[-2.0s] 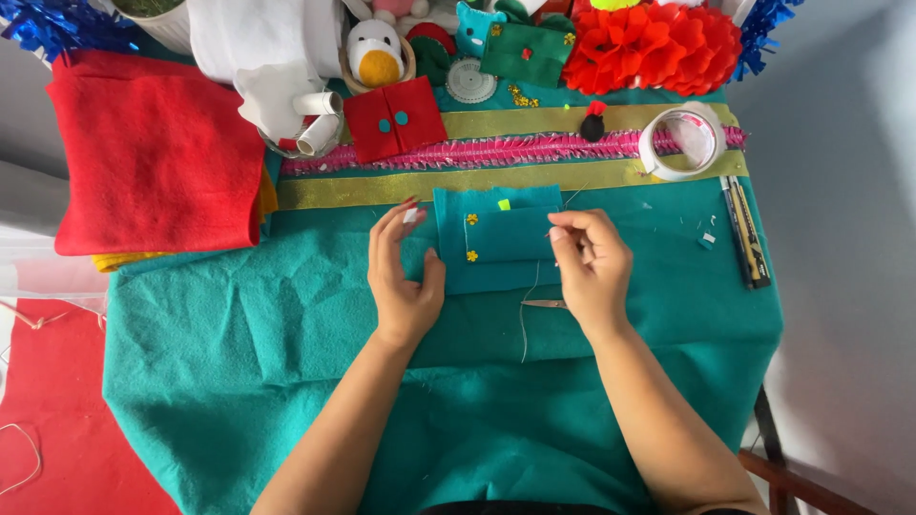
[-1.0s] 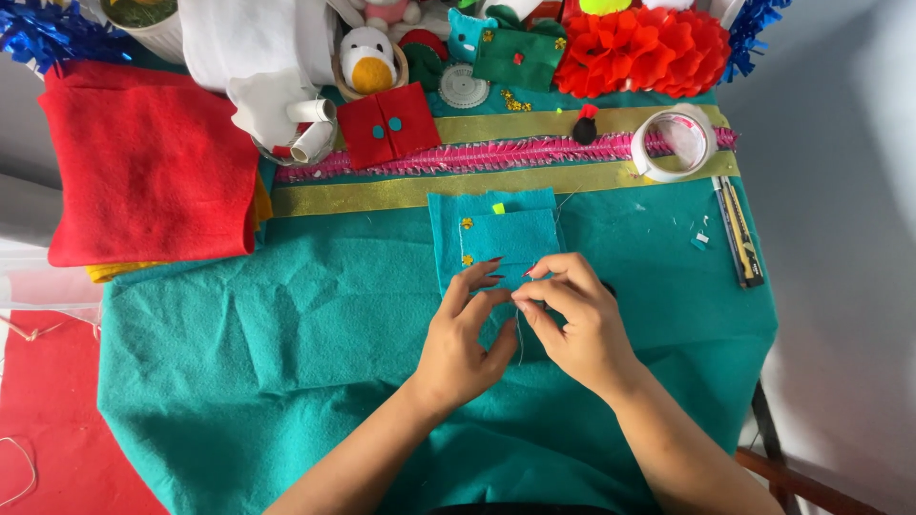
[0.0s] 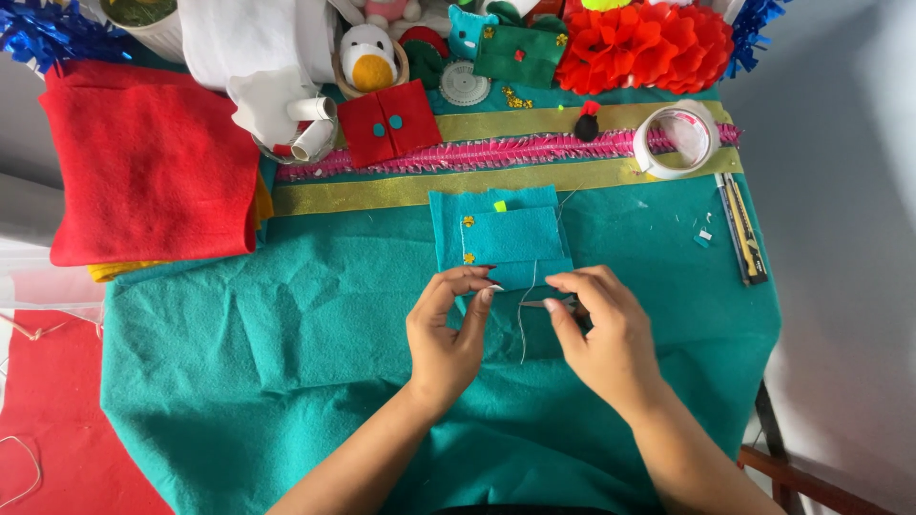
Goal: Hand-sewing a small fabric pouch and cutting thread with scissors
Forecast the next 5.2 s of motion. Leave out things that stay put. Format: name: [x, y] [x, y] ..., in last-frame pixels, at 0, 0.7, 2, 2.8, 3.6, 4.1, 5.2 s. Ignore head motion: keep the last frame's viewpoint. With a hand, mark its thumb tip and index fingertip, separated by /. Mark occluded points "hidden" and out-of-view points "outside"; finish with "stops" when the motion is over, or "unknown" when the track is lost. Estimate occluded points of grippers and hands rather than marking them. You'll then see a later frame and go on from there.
small black-handled scissors: [567, 305] [587, 306] [570, 366] [570, 360] [573, 314] [554, 331] [558, 324]
small white tape piece: [495, 288] [491, 285] [531, 315] [530, 307] [477, 257] [465, 251] [523, 271]
tiny white tape snippet: hidden hidden hidden hidden [533, 286] [511, 302] [549, 306]
left hand: [487, 286]/[492, 285] [493, 292]/[468, 251] [522, 322]/[500, 289] [524, 322]/[498, 277] [513, 306]/[460, 255] [508, 299]/[446, 247] [545, 443]/[542, 314]
right hand: [546, 301]/[546, 284] [614, 329]/[615, 310] [558, 391]/[562, 377] [559, 386]/[566, 375] [579, 335]/[585, 307] [571, 348]/[571, 324] [551, 319]/[559, 307]

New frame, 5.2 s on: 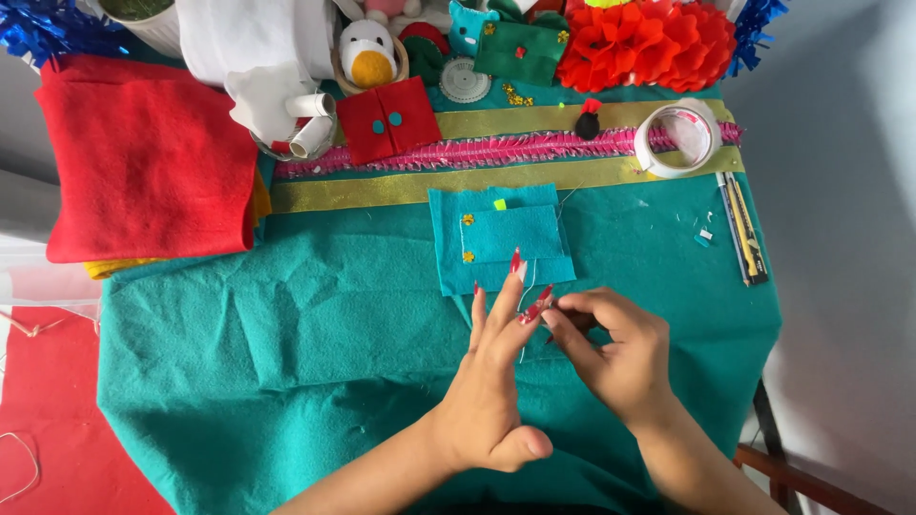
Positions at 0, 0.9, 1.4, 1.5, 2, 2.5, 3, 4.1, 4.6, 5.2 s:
small white tape piece: [522, 269] [482, 245] [500, 252] [516, 260] [531, 269] [527, 268] [490, 261] [496, 247] [489, 254] [483, 254]
tiny white tape snippet: [548, 305] [561, 334] [569, 351] [572, 362] [574, 358] [575, 348] hidden hidden hidden hidden
left hand: [544, 443]/[542, 313] [561, 337]/[474, 254] [567, 362]/[483, 253] [571, 367]/[494, 249] [571, 364]/[513, 251] [569, 352]/[503, 251] [570, 356]/[478, 274] [563, 333]/[483, 243] [560, 341]/[481, 265] [559, 344]/[478, 266]
right hand: [551, 318]/[558, 306] [575, 330]/[566, 345] [582, 359]/[570, 357] [581, 369]/[577, 367] [584, 360]/[576, 361] [595, 348]/[590, 343] [579, 360]/[584, 356] [572, 342]/[578, 337] [570, 343]/[580, 348] [572, 347]/[578, 349]

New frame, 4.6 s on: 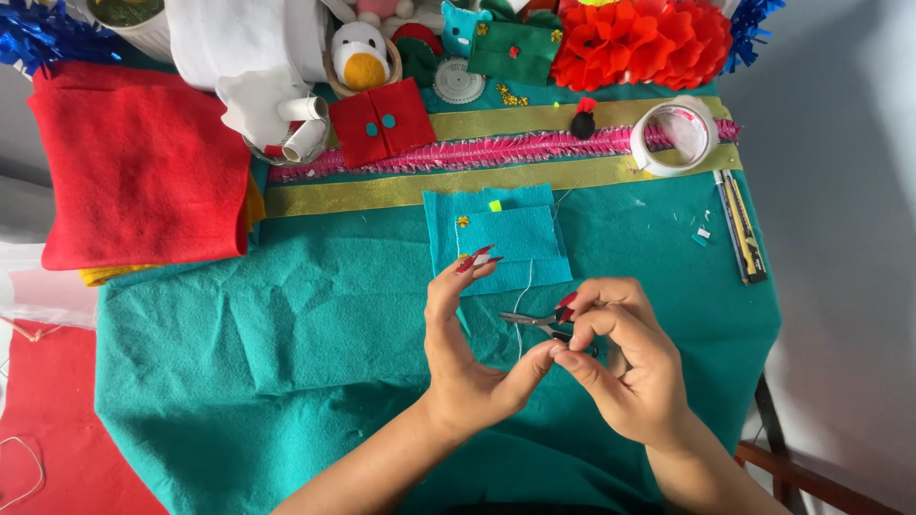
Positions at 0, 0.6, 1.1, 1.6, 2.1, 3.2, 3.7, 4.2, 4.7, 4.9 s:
small white tape piece: [481, 260] [475, 261] [476, 260] [514, 279] [528, 289] [522, 288] [494, 268] [512, 267] [519, 271] [521, 280]
tiny white tape snippet: hidden hidden hidden hidden hidden hidden [553, 362] [584, 378] [597, 386] [597, 393]
left hand: [553, 348]/[474, 272] [553, 351]/[470, 273] [556, 360]/[465, 272] [577, 404]/[495, 275] [569, 383]/[509, 285] [575, 409]/[509, 291] [538, 364]/[480, 276] [569, 381]/[499, 281] [583, 387]/[511, 283] [584, 392]/[507, 294]
right hand: [565, 349]/[575, 354] [567, 353]/[574, 355] [567, 365]/[576, 366] [586, 411]/[594, 403] [580, 403]/[587, 398] [585, 415]/[597, 418] [598, 391]/[586, 392] [595, 396]/[593, 402] [588, 401]/[594, 407] [602, 386]/[602, 397]

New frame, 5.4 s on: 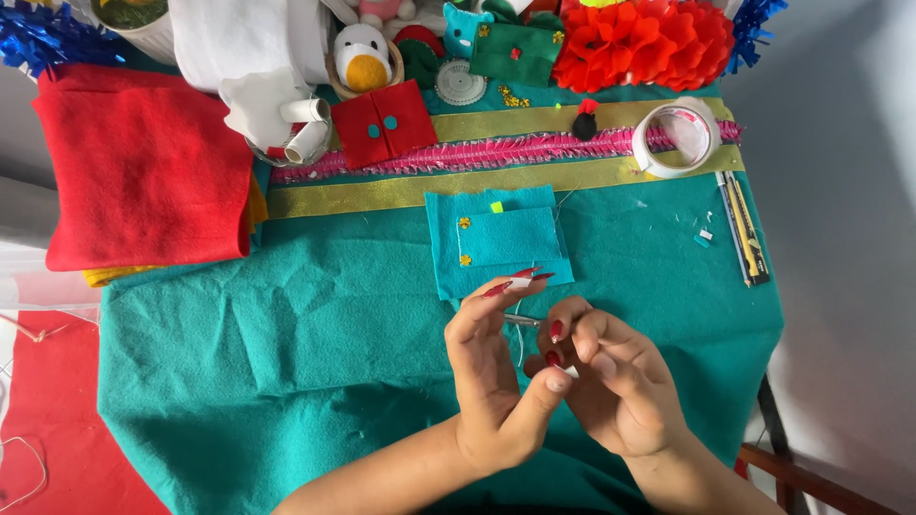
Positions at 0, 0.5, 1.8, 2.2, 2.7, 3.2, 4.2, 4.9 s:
small white tape piece: [518, 283] [516, 280] [518, 292] [518, 292] [518, 293] [520, 296] [526, 323] [484, 270]
tiny white tape snippet: [571, 372] [575, 360] [579, 368] [574, 361] [572, 361] [570, 355] [542, 338] [548, 347]
left hand: [556, 375]/[506, 299] [559, 359]/[506, 296] [564, 369]/[501, 311] [557, 362]/[504, 313] [555, 365]/[504, 311] [555, 360]/[502, 314] [529, 340]/[513, 309] [567, 359]/[484, 306]
right hand: [594, 355]/[587, 362] [596, 378]/[593, 382] [603, 368]/[602, 377] [608, 371]/[612, 380] [615, 354]/[600, 369] [607, 345]/[596, 375] [590, 347]/[580, 325] [579, 336]/[595, 308]

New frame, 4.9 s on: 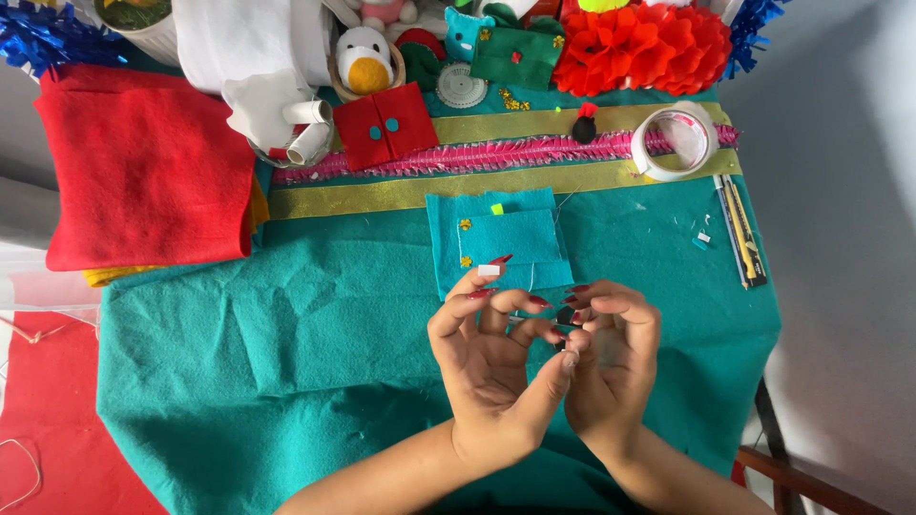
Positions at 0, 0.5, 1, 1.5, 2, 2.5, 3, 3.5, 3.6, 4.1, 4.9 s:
small white tape piece: [488, 270] [544, 305] [549, 301] [590, 326] hidden hidden hidden hidden hidden hidden [513, 276]
tiny white tape snippet: [551, 347] [557, 354] [552, 321] [576, 366] [576, 367] [575, 367] [571, 371] [549, 391] [548, 397] hidden hidden
left hand: [570, 359]/[488, 306] [545, 355]/[557, 350] [540, 325]/[557, 347] [566, 361]/[574, 329] [565, 362]/[578, 334] [564, 362]/[582, 336] [559, 369]/[586, 348] [541, 382]/[590, 370] [543, 385]/[600, 374] [536, 427]/[609, 395] [568, 357]/[532, 302]
right hand: [581, 336]/[597, 309] [599, 337]/[595, 318] [579, 343]/[593, 314] [586, 338]/[592, 308] [581, 340]/[583, 298] [582, 353]/[592, 293] [580, 357]/[602, 287] [565, 383]/[611, 296] [564, 390]/[617, 308] [558, 436]/[622, 342] [644, 319]/[633, 272]

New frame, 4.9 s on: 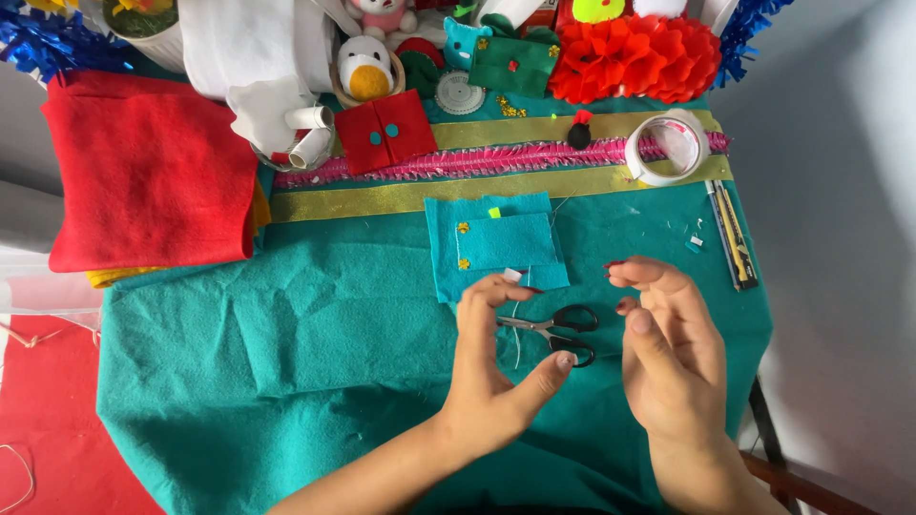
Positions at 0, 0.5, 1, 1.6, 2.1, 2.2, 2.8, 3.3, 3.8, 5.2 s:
small white tape piece: [512, 275] [462, 263] [456, 284] [442, 293] [457, 241] [460, 242] [479, 261] [487, 267] [499, 271] [544, 273]
left hand: [566, 353]/[531, 300] [567, 353]/[496, 291] [568, 348]/[494, 318] [554, 350]/[482, 330] [562, 332]/[500, 264] [561, 330]/[504, 265] [556, 324]/[527, 291] [547, 316]/[535, 299] [554, 325]/[552, 317] [541, 317]/[552, 321]
right hand: [639, 316]/[628, 272] [611, 366]/[636, 343] [557, 367]/[574, 361] [544, 369]/[565, 363] [692, 314]/[666, 328] [702, 290]/[665, 346] [645, 339]/[640, 339] [657, 356]/[659, 359] [642, 358]/[627, 335] [585, 353]/[559, 329]

